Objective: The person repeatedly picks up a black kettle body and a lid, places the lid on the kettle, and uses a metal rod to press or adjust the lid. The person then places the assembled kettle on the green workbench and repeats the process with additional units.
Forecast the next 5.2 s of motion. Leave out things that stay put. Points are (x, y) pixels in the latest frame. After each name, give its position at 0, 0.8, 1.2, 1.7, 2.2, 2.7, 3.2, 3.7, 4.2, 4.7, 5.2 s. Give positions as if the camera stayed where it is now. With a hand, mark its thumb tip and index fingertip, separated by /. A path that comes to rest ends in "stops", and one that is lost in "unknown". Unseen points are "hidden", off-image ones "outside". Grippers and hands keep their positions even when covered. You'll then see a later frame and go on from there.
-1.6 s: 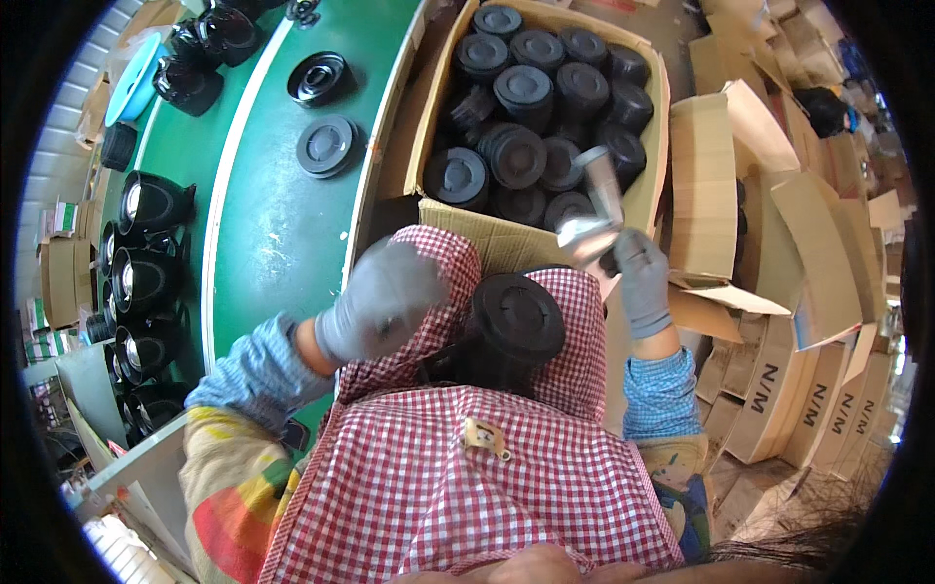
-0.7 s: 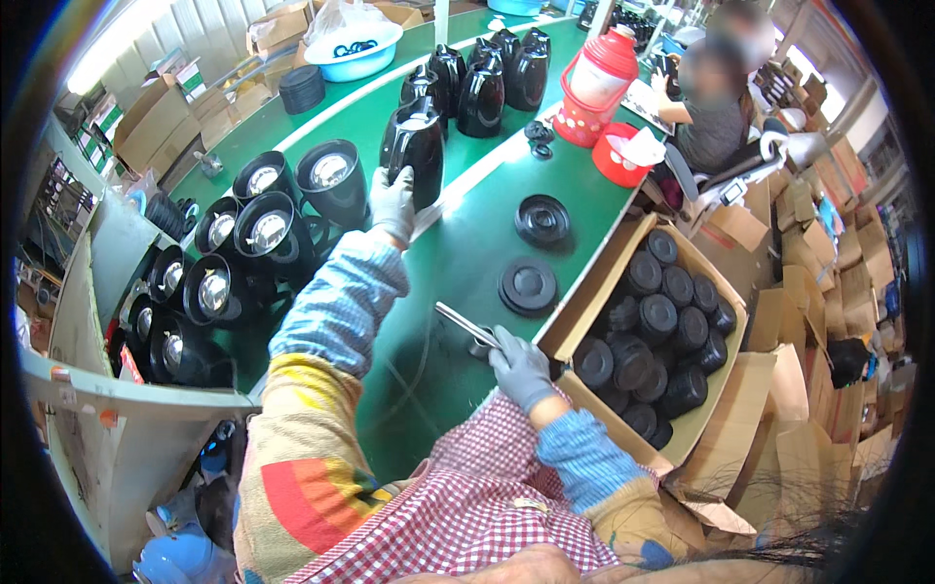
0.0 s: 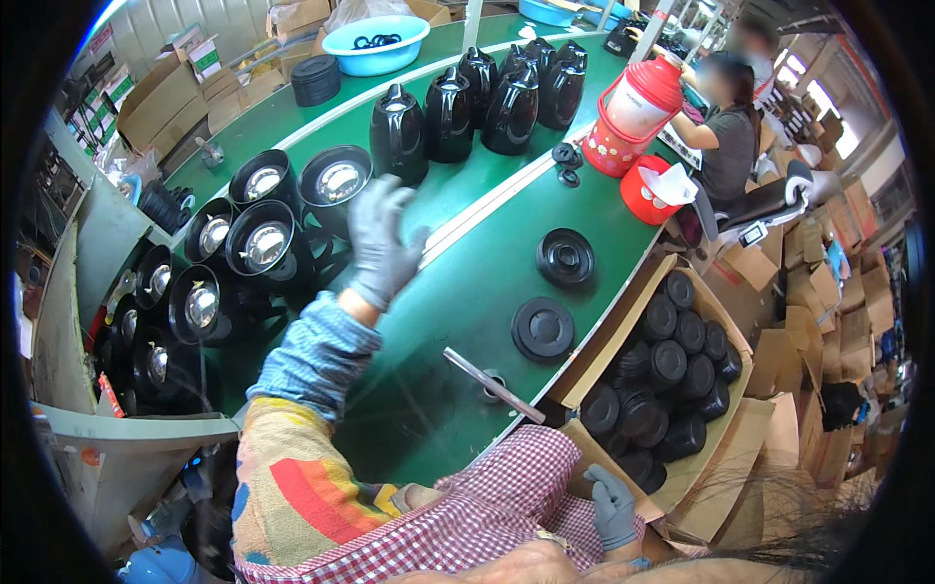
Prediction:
glossy black kettle: (340, 191) (549, 348) (580, 531) (563, 551) stops
round black plastic lid: (544, 328) (544, 328) (544, 328) (549, 322) (643, 499) (605, 560) (598, 559) (599, 561) (624, 478) (602, 533) (618, 473)
left hand: (417, 224)/(400, 187) (538, 384)/(564, 347) (582, 573)/(587, 553) (542, 354)/(549, 305) (596, 486)/(627, 466) (608, 540)/(604, 541) (595, 546)/(597, 544) (581, 563)/(599, 548) (598, 449)/(617, 442) (592, 493)/(608, 490) (576, 450)/(597, 439)
right hand: (593, 485)/(591, 471) (635, 483)/(677, 437) (603, 520)/(592, 495) (628, 500)/(628, 478) (694, 508)/(666, 483) (609, 560)/(602, 554) (600, 554)/(597, 552) (609, 544)/(597, 538) (590, 540)/(603, 515) (568, 561)/(578, 529) (570, 566)/(573, 528)

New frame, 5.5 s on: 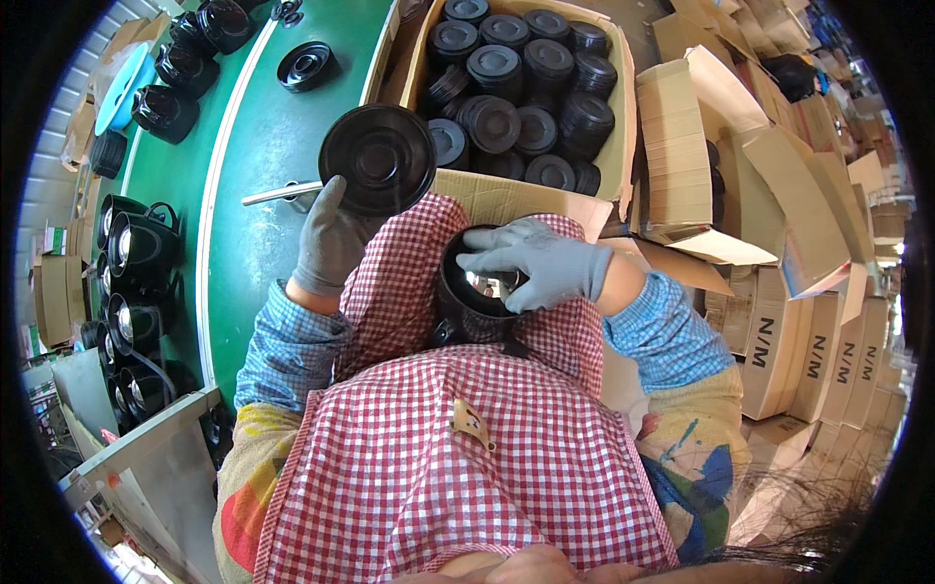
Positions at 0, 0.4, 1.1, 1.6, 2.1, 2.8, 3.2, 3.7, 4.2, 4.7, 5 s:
glossy black kettle: (481, 292) (488, 287) (409, 242) (419, 308) (422, 333) (427, 266) (488, 303) (485, 286) stops
round black plastic lid: (377, 159) (286, 253) (270, 267) (270, 267) (270, 267) (270, 267) (270, 267) (272, 255) (449, 191) (509, 260) (499, 266)
left hand: (339, 174)/(375, 152) (256, 230)/(263, 227) (361, 264)/(373, 226) (322, 284)/(378, 267) (319, 291)/(380, 291) (365, 294)/(367, 254) (465, 318)/(475, 298) (247, 264)/(236, 262) (404, 204)/(403, 155) (481, 222)/(504, 237) (484, 241)/(502, 246)
right hand: (500, 306)/(464, 254) (536, 226)/(529, 204) (499, 317)/(532, 211) (463, 386)/(521, 264) (465, 401)/(500, 292) (551, 296)/(588, 236) (504, 270)/(496, 242) (514, 296)/(510, 264) (553, 170)/(499, 165) (540, 269)/(522, 261) (520, 267)/(518, 269)

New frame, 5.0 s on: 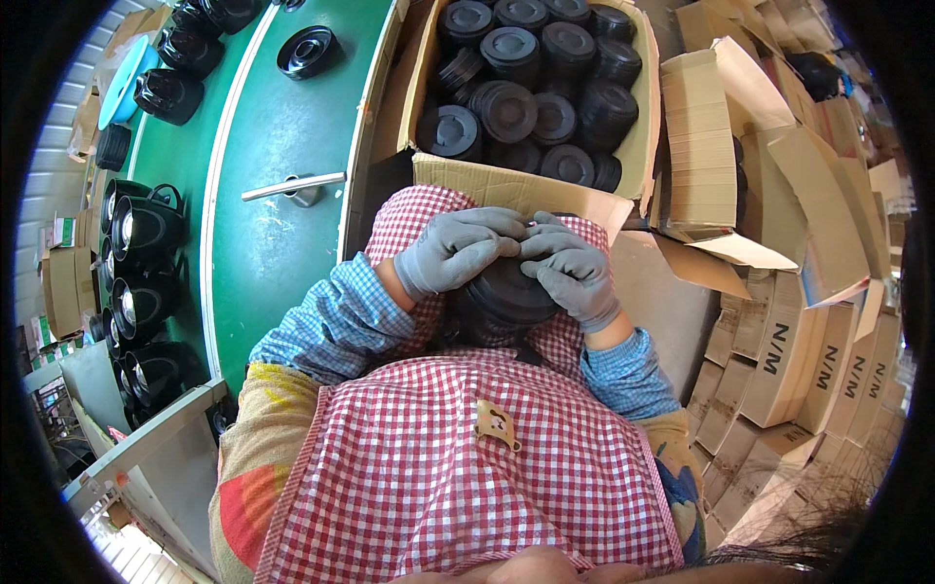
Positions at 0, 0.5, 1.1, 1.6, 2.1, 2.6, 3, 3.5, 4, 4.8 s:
glossy black kettle: (495, 311) (495, 311) (519, 337) (517, 327) (501, 309) (486, 295) (482, 296) (467, 304) (463, 303) (487, 291)
round black plastic lid: (510, 280) (511, 289) (527, 292) (517, 281) (513, 275) hidden hidden hidden hidden (498, 264)
left hand: (496, 249)/(515, 252) (492, 266)/(508, 263) (516, 323)/(536, 234) (511, 309)/(518, 209) (509, 245)/(507, 213) (535, 235)/(539, 231) (550, 240)/(559, 230) (538, 235)/(541, 223) (538, 255)/(548, 247) (521, 213)/(521, 212)
right hand: (534, 276)/(532, 278) (529, 285)/(522, 285) (548, 254)/(536, 227) (519, 292)/(518, 245) (517, 321)/(521, 225) (474, 325)/(439, 267) (480, 324)/(445, 268) (464, 334)/(431, 280) (478, 329)/(438, 285) (504, 287)/(494, 216)

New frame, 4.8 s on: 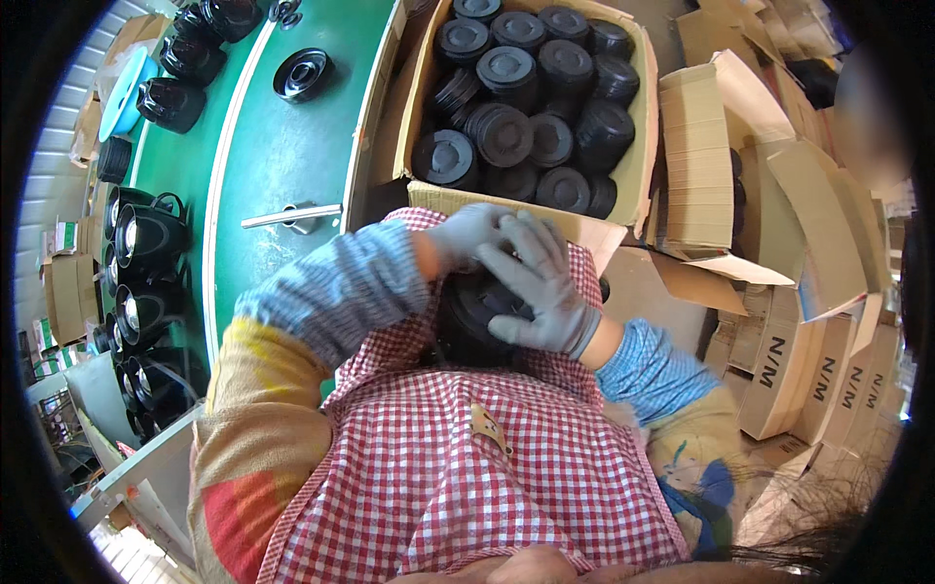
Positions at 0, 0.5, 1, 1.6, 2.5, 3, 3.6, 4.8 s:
glossy black kettle: (479, 321) (487, 318) (499, 316) (487, 317) (487, 317) (501, 313) (495, 323) (495, 323)
round black plastic lid: (489, 296) (497, 279) (509, 293) (492, 298) (436, 189) (272, 174) (276, 167) (276, 167)
round black plastic lid: (302, 74) (302, 74) (302, 74) (302, 74) (302, 74) (302, 74) (302, 55) (512, 296)
left hand: (514, 242)/(514, 240) (484, 252)/(497, 267) (456, 334)/(435, 312) (396, 202)/(459, 220) (395, 173)/(390, 141) (257, 145)/(255, 147) (273, 54)/(272, 56) (496, 275)/(514, 277)
right hand: (494, 323)/(484, 254) (485, 344)/(509, 285) (558, 321)/(549, 261) (592, 280)/(566, 262) (547, 212)/(535, 195) (511, 339)/(492, 296) (553, 224)/(545, 192) (528, 302)/(542, 309)

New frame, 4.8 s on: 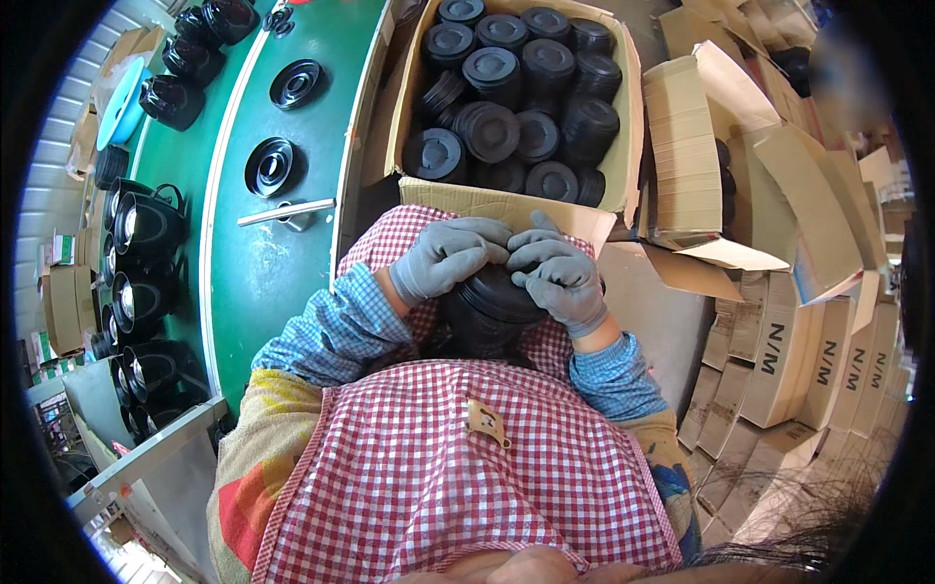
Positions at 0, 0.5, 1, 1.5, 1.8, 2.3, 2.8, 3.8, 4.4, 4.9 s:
glossy black kettle: (488, 318) (488, 318) (514, 319) (499, 325) (489, 325) (480, 312) (480, 309) (486, 308) (427, 310) (470, 306)
round black plastic lid: (504, 283) (493, 279) (523, 290) (514, 283) (500, 279) (490, 282) (489, 280) (494, 276) hidden hidden
left hand: (485, 257)/(504, 260) (475, 250)/(496, 240) (510, 320)/(516, 219) (502, 301)/(499, 212) (500, 301)/(504, 221) (520, 224)/(530, 226) (511, 252)/(526, 242) (464, 336)/(501, 274) (330, 279)/(381, 267) (346, 349)/(357, 276)
right hand: (519, 284)/(533, 290) (513, 283)/(512, 280) (536, 270)/(521, 234) (524, 292)/(518, 248) (519, 308)/(510, 254) (500, 336)/(466, 245) (517, 316)/(488, 239) (601, 260)/(598, 222) (467, 403)/(532, 313) (534, 379)/(567, 269)

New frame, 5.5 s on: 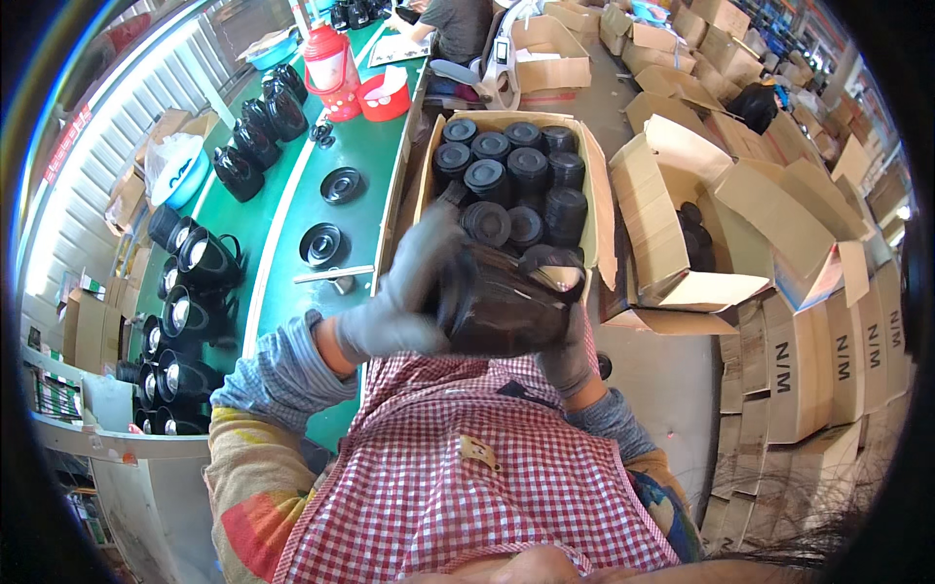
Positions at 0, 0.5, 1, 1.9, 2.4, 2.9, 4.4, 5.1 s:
glossy black kettle: (504, 301) (485, 297) (480, 348) (485, 318) (484, 322) (493, 323) (474, 313) (358, 131)
round black plastic lid: hidden hidden (487, 321) (499, 304) (496, 305) (500, 311) (320, 251) (315, 243)
left hand: (449, 344)/(479, 260) (397, 266)/(418, 247) (465, 365)/(497, 328) (508, 288)/(516, 286) (486, 295)/(503, 274) (475, 337)/(499, 285) (313, 249)/(304, 244) (237, 273)/(223, 254)
right hand: (564, 305)/(542, 277) (572, 305)/(554, 256) (520, 310)/(522, 260) (500, 335)/(470, 276) (505, 342)/(499, 271) (538, 315)/(540, 268) (498, 334)/(507, 304) (364, 140)/(360, 124)

